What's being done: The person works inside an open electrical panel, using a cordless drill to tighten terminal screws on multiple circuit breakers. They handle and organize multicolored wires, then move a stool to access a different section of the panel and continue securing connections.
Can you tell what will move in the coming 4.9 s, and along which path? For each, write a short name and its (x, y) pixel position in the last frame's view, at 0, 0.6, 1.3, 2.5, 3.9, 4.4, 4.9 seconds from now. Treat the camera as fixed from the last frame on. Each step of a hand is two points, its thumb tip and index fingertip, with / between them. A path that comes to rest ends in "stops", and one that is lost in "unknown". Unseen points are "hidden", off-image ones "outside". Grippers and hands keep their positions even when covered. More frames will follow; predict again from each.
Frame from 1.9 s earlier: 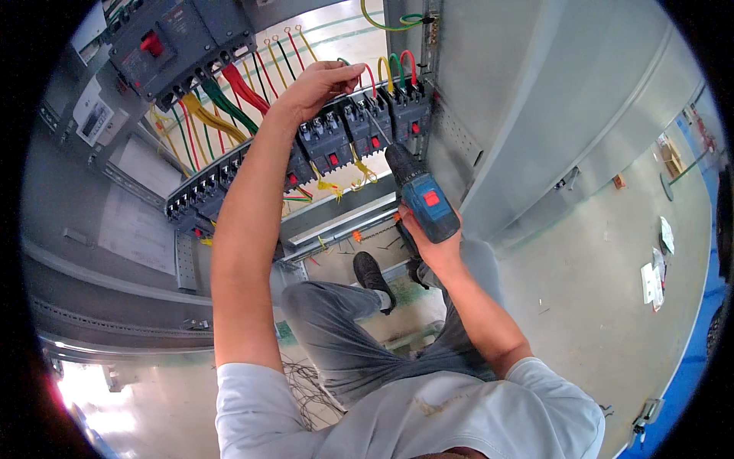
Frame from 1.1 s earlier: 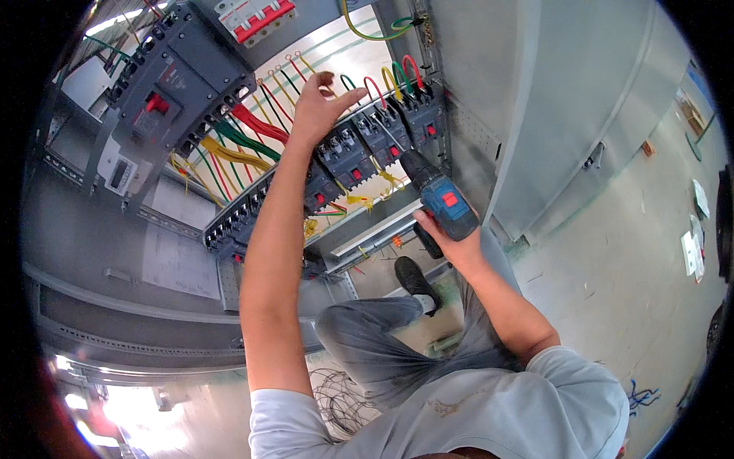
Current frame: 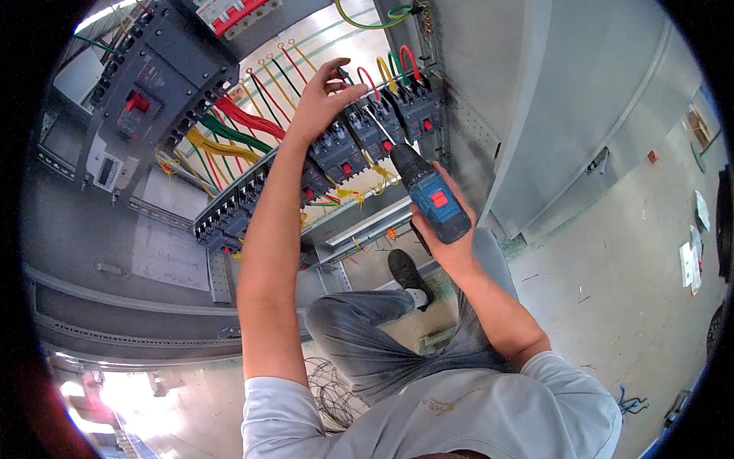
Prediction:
blue and black cordless drill: (431, 194) (427, 198) (425, 207) (430, 213) (444, 171) (441, 197) (414, 209)
green wire with ring terminal: (344, 75) (344, 75) (343, 79) (343, 93) hidden hidden hidden
left hand: (359, 86)/(345, 63) (359, 104)/(341, 58) (355, 104)/(344, 68) (354, 102)/(353, 91) stops
right hand: (413, 212)/(435, 165) (408, 214)/(432, 168) (412, 219)/(432, 178) (414, 224)/(437, 184) (442, 198)/(444, 146) (431, 214)/(443, 167) (409, 225)/(427, 180)

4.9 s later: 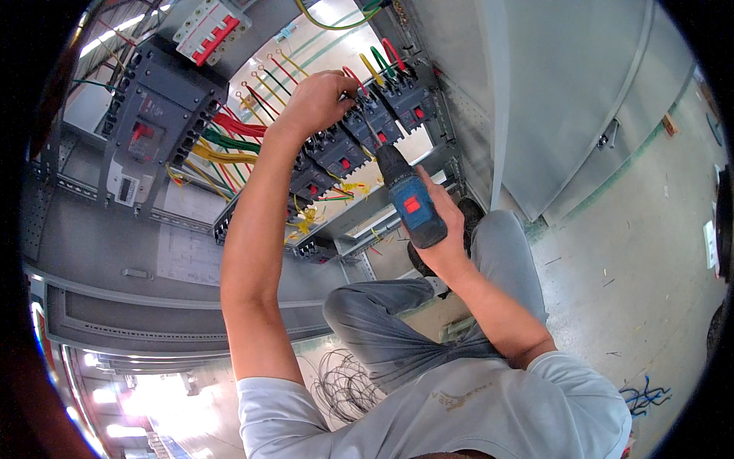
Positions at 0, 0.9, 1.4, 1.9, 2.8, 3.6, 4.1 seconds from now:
left hand: (350, 102)/(348, 95) (352, 85)/(329, 83) (354, 91)/(336, 75) (357, 91)/(338, 75) (360, 89)/(339, 77) (359, 84)/(345, 91) (365, 89)/(341, 81)
right hand: (407, 214)/(421, 169) (408, 207)/(412, 177) (405, 216)/(413, 176) (406, 204)/(410, 172) (407, 205)/(410, 175) (416, 203)/(418, 168) (415, 203)/(416, 169)

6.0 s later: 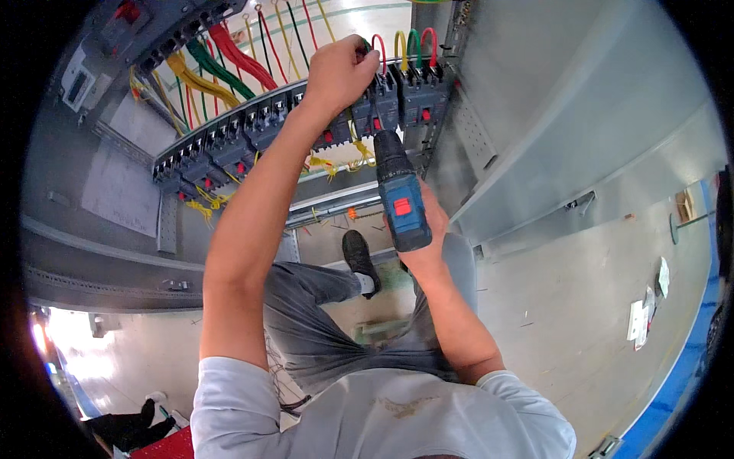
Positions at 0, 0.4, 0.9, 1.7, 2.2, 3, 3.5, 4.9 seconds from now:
blue and black cordless drill: (400, 195) (396, 197) (391, 194) (390, 196) (388, 199) (393, 197) (393, 197) (398, 210)
left hand: (378, 54)/(364, 52) (378, 56)/(367, 55) (374, 61)/(375, 58) (377, 71)/(352, 43) (378, 70)/(366, 54) (356, 44)/(361, 35) (359, 48)/(359, 43) (314, 29)/(299, 20)
right hand: (389, 206)/(409, 176) (389, 209)/(409, 171) (379, 212)/(409, 169) (387, 210)/(405, 172) (385, 210)/(406, 170) (377, 215)/(410, 168) (388, 207)/(406, 172) (393, 221)/(409, 191)

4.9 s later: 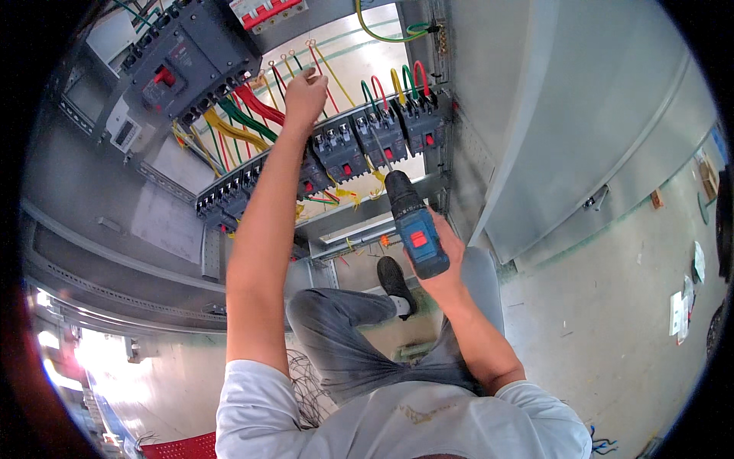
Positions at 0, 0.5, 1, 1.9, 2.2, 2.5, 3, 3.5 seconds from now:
yellow wire with ring terminal: (334, 75) (345, 72) (358, 75) (358, 87) (358, 82) (358, 84) (362, 87) (352, 84)
left hand: (325, 77)/(312, 69) (329, 40)/(341, 76) (350, 58)/(365, 92) (364, 90)/(363, 91) (365, 86)/(367, 96) (369, 97)/(368, 94) (376, 110)/(369, 104) (368, 109)/(358, 103)
right hand: (411, 238)/(421, 210) (406, 245)/(418, 225) (404, 249)/(415, 222) (403, 254)/(417, 219) (403, 253)/(416, 219) (403, 253)/(416, 221) (409, 247)/(418, 229) (409, 248)/(416, 231)

